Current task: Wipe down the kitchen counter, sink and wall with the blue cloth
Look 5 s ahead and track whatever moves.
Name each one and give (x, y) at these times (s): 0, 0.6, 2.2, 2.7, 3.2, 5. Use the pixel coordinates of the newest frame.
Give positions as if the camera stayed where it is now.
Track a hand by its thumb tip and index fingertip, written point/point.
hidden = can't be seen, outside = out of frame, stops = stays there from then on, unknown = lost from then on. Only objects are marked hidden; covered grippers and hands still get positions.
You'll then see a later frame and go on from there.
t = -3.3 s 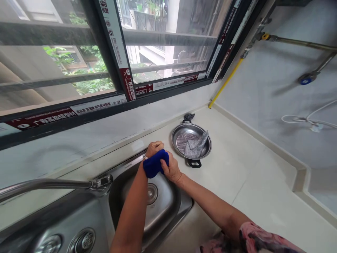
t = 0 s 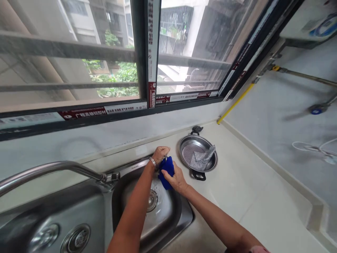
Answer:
blue cloth: (167, 172) (187, 190) (188, 189) (189, 189) (188, 189) (164, 187)
thin gooseneck water tap: (165, 156) (159, 147) (158, 143) stops
left hand: (170, 148)/(163, 153) (154, 147)/(155, 145) (158, 195)/(156, 190) (126, 206)/(129, 198) (134, 226)/(136, 216) outside
right hand: (161, 171)/(164, 167) (187, 184)/(185, 181) (188, 184)/(186, 180) (189, 184)/(186, 179) (190, 184)/(187, 180) (168, 197)/(165, 199)

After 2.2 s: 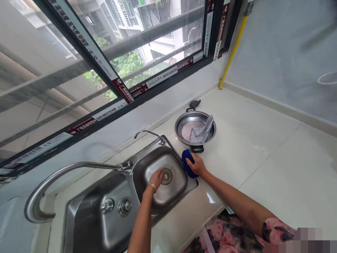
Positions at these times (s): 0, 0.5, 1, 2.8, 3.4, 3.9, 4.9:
blue cloth: (188, 162) (188, 163) (184, 163) (167, 168) (154, 188) (166, 169) (165, 172)
left hand: (166, 171)/(165, 168) (142, 183)/(145, 177) (152, 194)/(153, 188) outside outside outside outside
right hand: (187, 159)/(186, 155) (187, 158)/(187, 155) (188, 158)/(187, 156) (179, 171)/(178, 173) (163, 196)/(160, 192) (174, 170)/(172, 169) (175, 172)/(172, 171)

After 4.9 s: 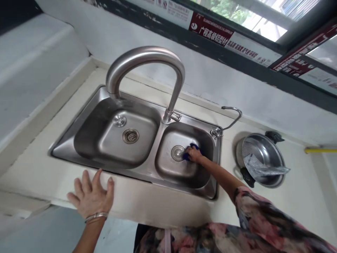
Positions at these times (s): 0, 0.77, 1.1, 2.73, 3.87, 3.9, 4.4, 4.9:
blue cloth: (190, 151) (187, 176) (197, 170) (192, 167) (165, 154) (166, 152) (196, 144) (166, 163)
round steel drain cover: (178, 153) (178, 153) (178, 153) (199, 125) (205, 115) stops
right hand: (190, 157)/(187, 153) (181, 176)/(180, 171) (187, 178)/(186, 173) (197, 128)/(198, 124) (161, 165)/(160, 164) (160, 162)/(159, 161) (187, 155)/(187, 147) (164, 168)/(163, 159)

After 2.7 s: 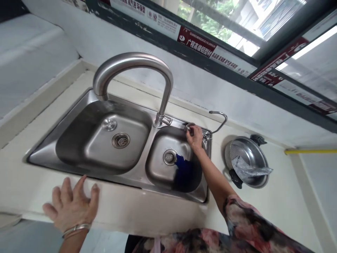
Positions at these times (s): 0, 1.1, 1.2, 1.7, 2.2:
blue cloth: (184, 171) (156, 158) (157, 156) (187, 148) (157, 167)
round steel drain cover: (190, 129) (196, 119) stops
right hand: (188, 132)/(189, 128) (152, 170)/(151, 169) (152, 167)/(150, 166) (179, 158)/(179, 151) (156, 173)/(154, 164)

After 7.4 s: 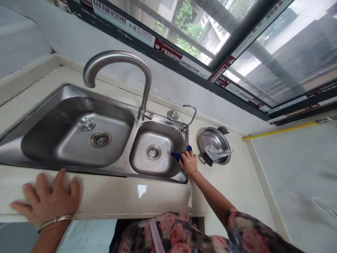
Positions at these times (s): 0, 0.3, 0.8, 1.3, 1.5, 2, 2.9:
blue cloth: (181, 155) (166, 152) (142, 169) (157, 144) (161, 162) (165, 169) (188, 162)
right hand: (180, 159)/(180, 157) (170, 152)/(167, 146) (143, 169)/(140, 167) (161, 145)/(157, 142) (164, 165)/(160, 160) (163, 167)/(161, 166) (191, 163)/(190, 160)

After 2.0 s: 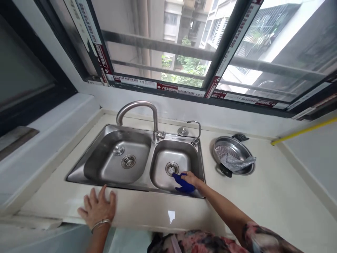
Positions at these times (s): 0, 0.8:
blue cloth: (184, 183) (204, 173)
left hand: (111, 190)/(104, 187) (146, 176)/(141, 170)
right hand: (181, 181)/(180, 180) (208, 174)/(206, 171)

